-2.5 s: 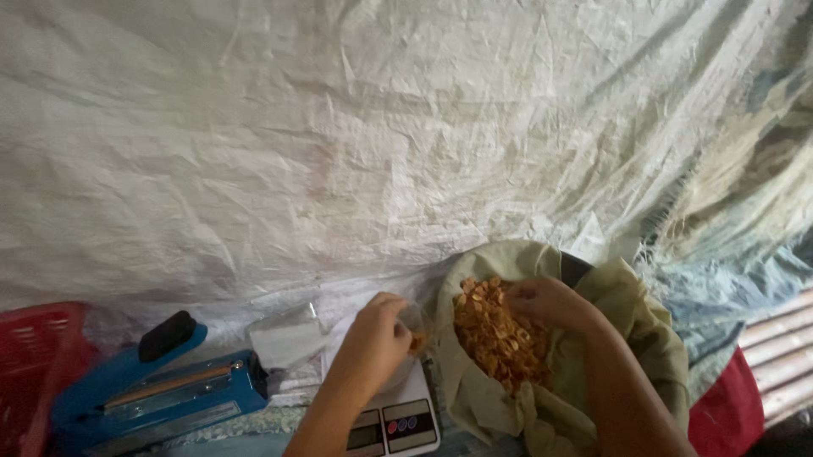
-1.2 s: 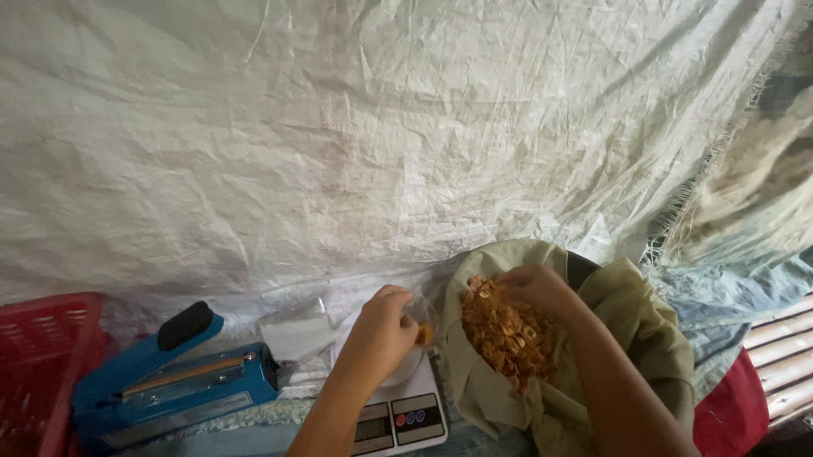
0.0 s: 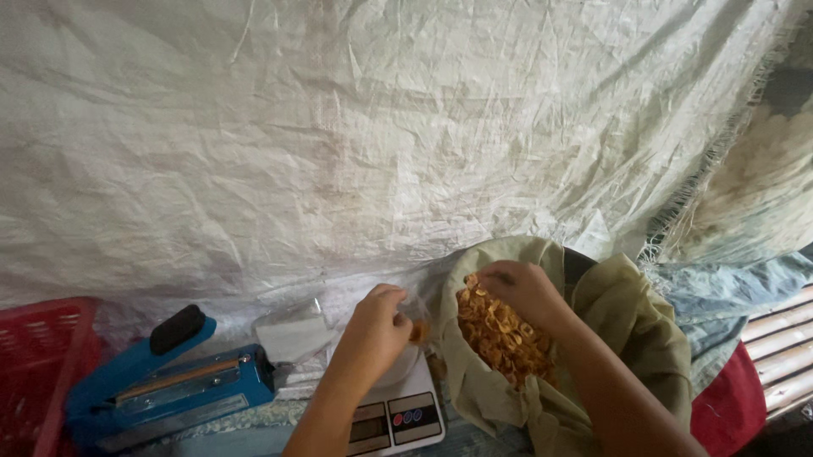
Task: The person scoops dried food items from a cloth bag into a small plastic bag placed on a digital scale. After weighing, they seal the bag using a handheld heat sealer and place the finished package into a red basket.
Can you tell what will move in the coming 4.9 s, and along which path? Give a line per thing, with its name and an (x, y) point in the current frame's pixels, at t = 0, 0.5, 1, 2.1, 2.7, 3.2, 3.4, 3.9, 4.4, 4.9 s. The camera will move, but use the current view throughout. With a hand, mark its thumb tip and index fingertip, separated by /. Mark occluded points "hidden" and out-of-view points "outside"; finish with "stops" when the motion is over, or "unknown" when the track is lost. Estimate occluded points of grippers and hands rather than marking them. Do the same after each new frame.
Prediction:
small clear plastic bag of dried chips: (417, 328) (404, 324) (400, 322) (406, 325) stops
left hand: (402, 318)/(404, 293) (393, 316)/(390, 290) (385, 315)/(383, 291) (393, 317)/(392, 293) (401, 318)/(403, 300) (393, 314)/(391, 293) (392, 315)/(392, 291) (398, 319)/(397, 296) stops
right hand: (484, 282)/(480, 277) (437, 366)/(429, 337) (424, 299)/(420, 289) (505, 335)/(504, 320) (423, 297)/(414, 290) (514, 307)/(517, 305) (516, 296)/(517, 293) (429, 288)/(419, 284) (523, 308)/(527, 303) (516, 276)/(512, 268)

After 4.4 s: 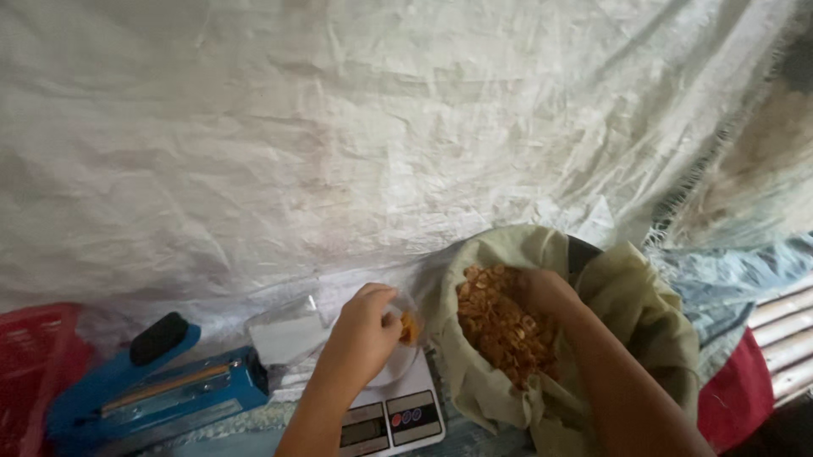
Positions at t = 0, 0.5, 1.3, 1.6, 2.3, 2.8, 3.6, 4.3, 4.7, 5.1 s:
small clear plastic bag of dried chips: (406, 326) (403, 323) (367, 343) (355, 322) (353, 349) stops
stack of empty clear plastic bags: (287, 334) (287, 334) (287, 334) (287, 334) (287, 334) (278, 308) (260, 327) (263, 325) (264, 324) (271, 321)
left hand: (393, 315)/(395, 289) (389, 311)/(390, 286) (344, 312)/(354, 314) (342, 319)/(340, 316) (330, 319)/(340, 313) (290, 321)/(290, 319) (306, 366)/(325, 318) (288, 299)/(291, 302) (309, 321)/(310, 324) (303, 338)/(305, 335)
right hand: (522, 297)/(526, 292) (514, 266)/(510, 258) (396, 319)/(413, 319) (398, 311)/(404, 310) (413, 375)/(388, 373) (410, 369)/(395, 358) (412, 361)/(394, 354) (407, 362)/(393, 345) (407, 364)/(395, 348) (406, 364)/(393, 354)

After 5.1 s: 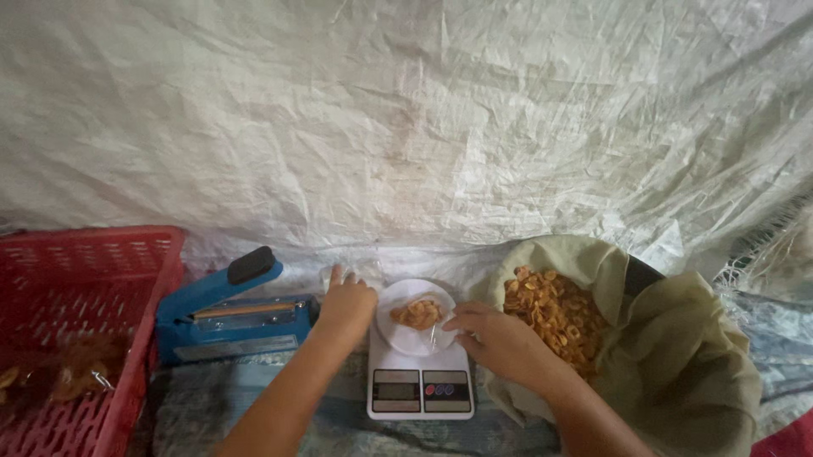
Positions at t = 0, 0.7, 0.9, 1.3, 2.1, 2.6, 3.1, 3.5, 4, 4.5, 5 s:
small clear plastic bag of dried chips: (418, 315) (418, 315) (418, 315) (423, 309) (434, 296) (413, 299) (415, 299) (418, 305) (422, 299) (434, 312) (427, 278)
left hand: (364, 300)/(366, 299) (413, 308)/(429, 296) (407, 278)/(426, 269) (430, 318)/(443, 314) (404, 299)/(410, 294) (391, 288)/(391, 288) (399, 292)/(397, 290) (404, 292)/(402, 292) (408, 289)/(408, 288) (399, 297)/(404, 296) (397, 281)/(404, 280)
right hand: (462, 340)/(450, 328) (492, 335)/(472, 325) (502, 339)/(480, 324) (463, 327)/(459, 318) (458, 271)/(446, 268) (468, 418)/(437, 394) (458, 418)/(437, 396) (466, 421)/(440, 398) (459, 424)/(433, 394) (475, 306)/(475, 303) (461, 292)/(468, 288)

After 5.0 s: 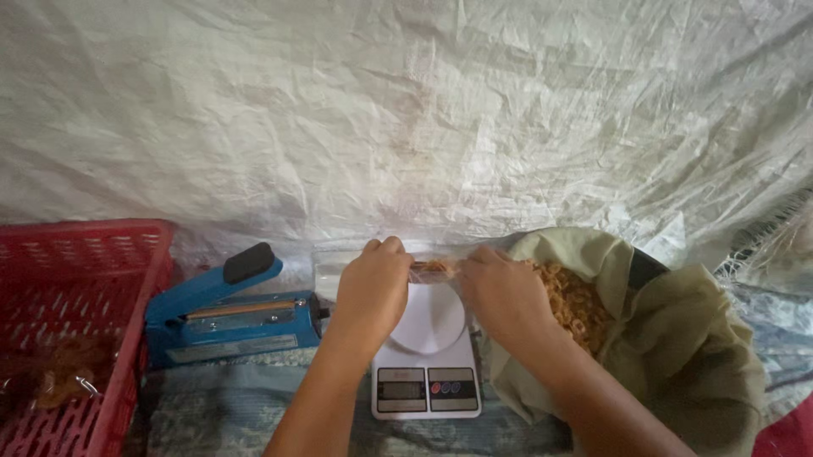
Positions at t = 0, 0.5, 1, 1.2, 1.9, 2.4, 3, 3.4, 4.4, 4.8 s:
small clear plastic bag of dried chips: (432, 269) (433, 282) (430, 307) stops
left hand: (400, 272)/(407, 271) (414, 276)/(406, 283) (417, 295)/(408, 292) (402, 290)/(404, 281) (403, 289)/(409, 282) (399, 285)/(404, 280) (399, 284)/(404, 279) (398, 289)/(402, 280) (400, 288)/(406, 283) (404, 286)/(409, 280)
right hand: (466, 284)/(473, 280) (454, 294)/(457, 285) (480, 338)/(456, 324) (501, 317)/(488, 306) (534, 306)/(519, 299) (550, 290)/(552, 277) (482, 365)/(481, 357) (458, 354)/(455, 344) (577, 289)/(568, 273) (556, 297)/(559, 297)

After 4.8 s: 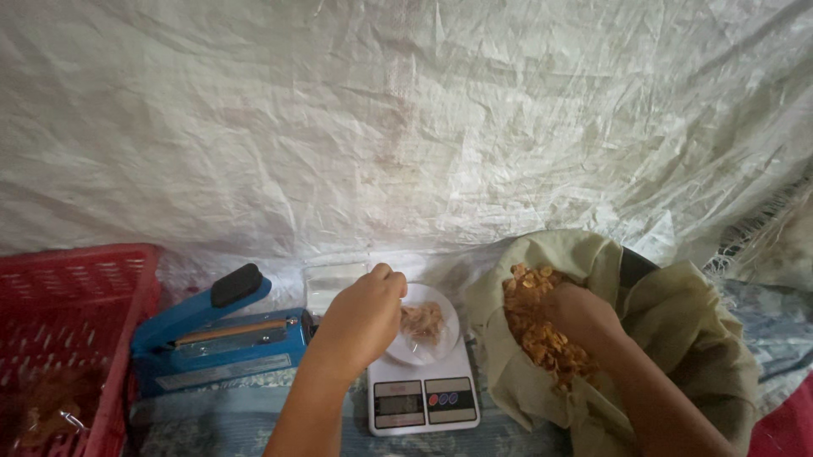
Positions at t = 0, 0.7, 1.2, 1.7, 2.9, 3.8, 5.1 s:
right hand: (547, 305)/(550, 304) (529, 326)/(520, 317) (542, 308)/(539, 298) (546, 341)/(540, 340) (477, 397)/(475, 381) (569, 323)/(570, 310) (522, 312)/(512, 303)

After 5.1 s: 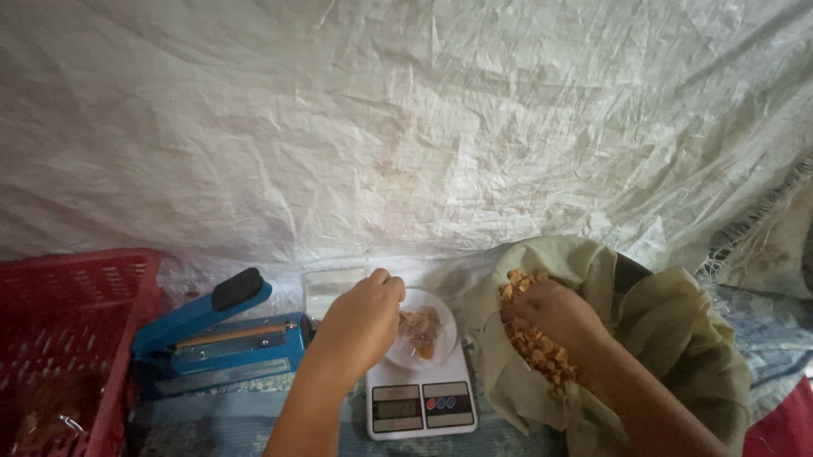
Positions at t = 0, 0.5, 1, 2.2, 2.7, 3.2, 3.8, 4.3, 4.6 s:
left hand: (391, 310)/(396, 302) (394, 310)/(401, 303) (392, 312)/(395, 307) (387, 319)/(388, 307) (386, 313)/(388, 305) (389, 318)/(390, 307) (389, 318)/(390, 310) (397, 328)/(404, 321) (428, 354)/(432, 347)
right hand: (517, 317)/(507, 308) (531, 290)/(529, 298) (550, 288)/(540, 277) (560, 314)/(560, 310) (505, 343)/(497, 336) (448, 375)/(453, 366) (561, 328)/(559, 313) (490, 388)/(465, 369) (464, 379)/(446, 340)

